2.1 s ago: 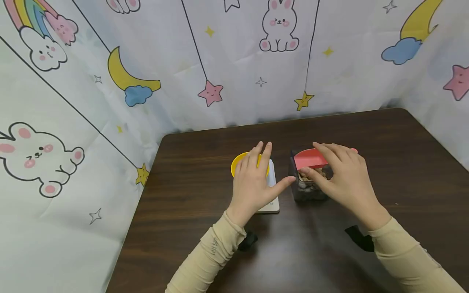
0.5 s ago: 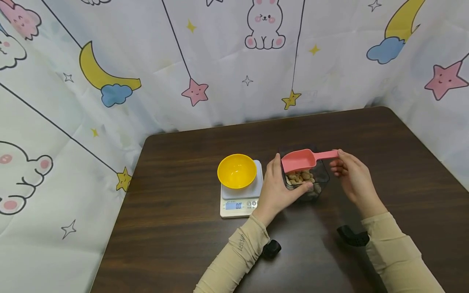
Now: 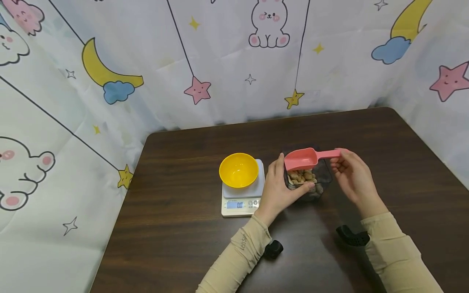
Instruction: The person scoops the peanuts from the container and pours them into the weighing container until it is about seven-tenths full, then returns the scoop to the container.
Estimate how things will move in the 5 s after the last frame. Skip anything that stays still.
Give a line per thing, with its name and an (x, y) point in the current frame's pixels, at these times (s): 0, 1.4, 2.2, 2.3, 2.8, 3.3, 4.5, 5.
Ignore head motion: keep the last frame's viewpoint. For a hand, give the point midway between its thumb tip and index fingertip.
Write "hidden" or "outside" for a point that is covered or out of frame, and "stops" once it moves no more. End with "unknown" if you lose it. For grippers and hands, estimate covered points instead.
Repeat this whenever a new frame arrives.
pink plastic scoop: (311, 157) (320, 159) stops
right hand: (342, 152) (339, 151) (342, 150) (343, 150) (346, 149) (344, 153) (349, 155) (351, 154)

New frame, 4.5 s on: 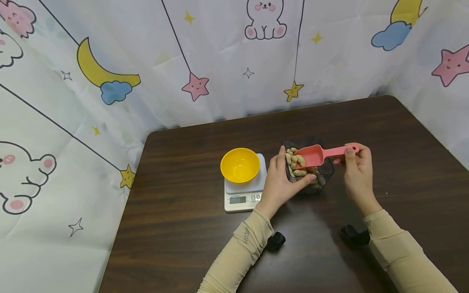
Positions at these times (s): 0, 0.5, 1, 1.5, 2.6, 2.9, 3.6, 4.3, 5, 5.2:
pink plastic scoop: (320, 154) (320, 151) (315, 151) (316, 149) (316, 137) (298, 139) (272, 144) (267, 149) (281, 139) (299, 134)
scoopful of peanuts: (298, 160) (296, 155) (295, 155) (294, 152) (288, 139) (272, 142) (251, 152) (239, 170) stops
left hand: (300, 160) (299, 160) (299, 160) (299, 160) (272, 149) (253, 150) (237, 162) (237, 166) (245, 156) (258, 152)
right hand: (350, 146) (352, 145) (344, 146) (347, 145) (349, 134) (327, 134) (296, 136) (285, 138) (309, 129) (331, 124)

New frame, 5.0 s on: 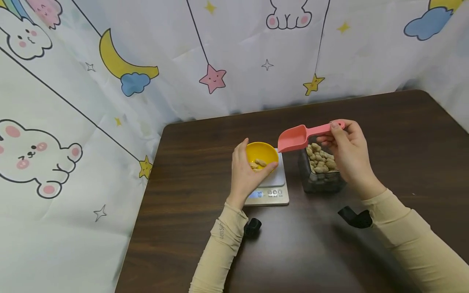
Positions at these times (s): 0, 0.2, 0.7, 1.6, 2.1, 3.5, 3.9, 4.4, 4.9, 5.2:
pink plastic scoop: (304, 135) (324, 130) (354, 132) (348, 144) (344, 147) (345, 148) (345, 150) stops
left hand: (264, 151) (278, 147) (311, 150) (321, 157) stops
right hand: (335, 125) (360, 120) (394, 123) (378, 133) (362, 139) (375, 142) (376, 144) (376, 149) stops

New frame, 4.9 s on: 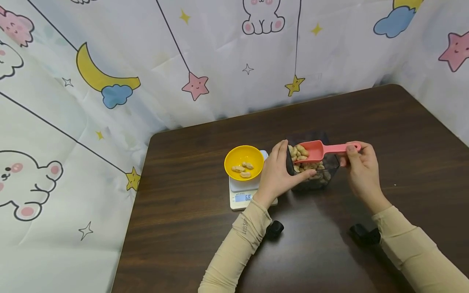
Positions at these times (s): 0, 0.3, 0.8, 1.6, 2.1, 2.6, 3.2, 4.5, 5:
pink plastic scoop: (322, 150) (321, 150) (324, 148) (321, 147) (324, 146) (329, 137) (305, 131) (271, 143) (271, 145)
scoopful of peanuts: (299, 152) (299, 152) (299, 149) (299, 149) (299, 146) (303, 137) (280, 133) (253, 155) (242, 164)
left hand: (303, 155) (302, 155) (303, 155) (302, 155) (302, 155) (295, 148) (261, 142) (241, 162) (241, 163)
right hand: (351, 146) (351, 145) (356, 145) (353, 145) (354, 144) (361, 135) (334, 125) (292, 130) (289, 132)

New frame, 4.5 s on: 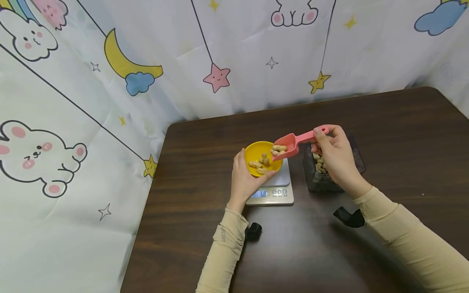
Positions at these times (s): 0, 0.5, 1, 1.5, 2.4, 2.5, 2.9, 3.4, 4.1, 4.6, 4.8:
pink plastic scoop: (295, 142) (295, 145) (313, 133) (352, 127) (353, 145) (352, 145) (351, 144) (352, 144) (348, 144) (349, 146) (345, 146)
scoopful of peanuts: (273, 153) (261, 162) hidden hidden hidden hidden hidden hidden hidden hidden hidden
left hand: (260, 159) (260, 160) (271, 149) (306, 147) (326, 157) stops
right hand: (319, 130) (316, 132) (347, 120) (395, 115) (389, 134) (388, 135) (385, 136) (386, 135) (374, 137) (375, 141) (368, 142)

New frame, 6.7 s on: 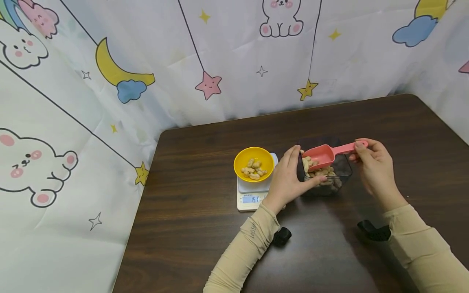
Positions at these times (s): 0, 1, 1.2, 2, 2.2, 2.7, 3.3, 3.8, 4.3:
pink plastic scoop: (331, 153) (334, 157) (336, 156) (328, 138) (317, 137) (291, 143) (285, 148) (289, 143) (320, 132)
scoopful of peanuts: (309, 163) (309, 167) (310, 163) (299, 143) (288, 143) (269, 151) (254, 166) hidden hidden
left hand: (314, 161) (314, 160) (314, 160) (278, 145) (261, 149) (252, 164) (251, 166) (250, 162) (266, 153)
right hand: (360, 143) (361, 147) (363, 147) (360, 132) (348, 131) (319, 133) (306, 136) (314, 132) (357, 121)

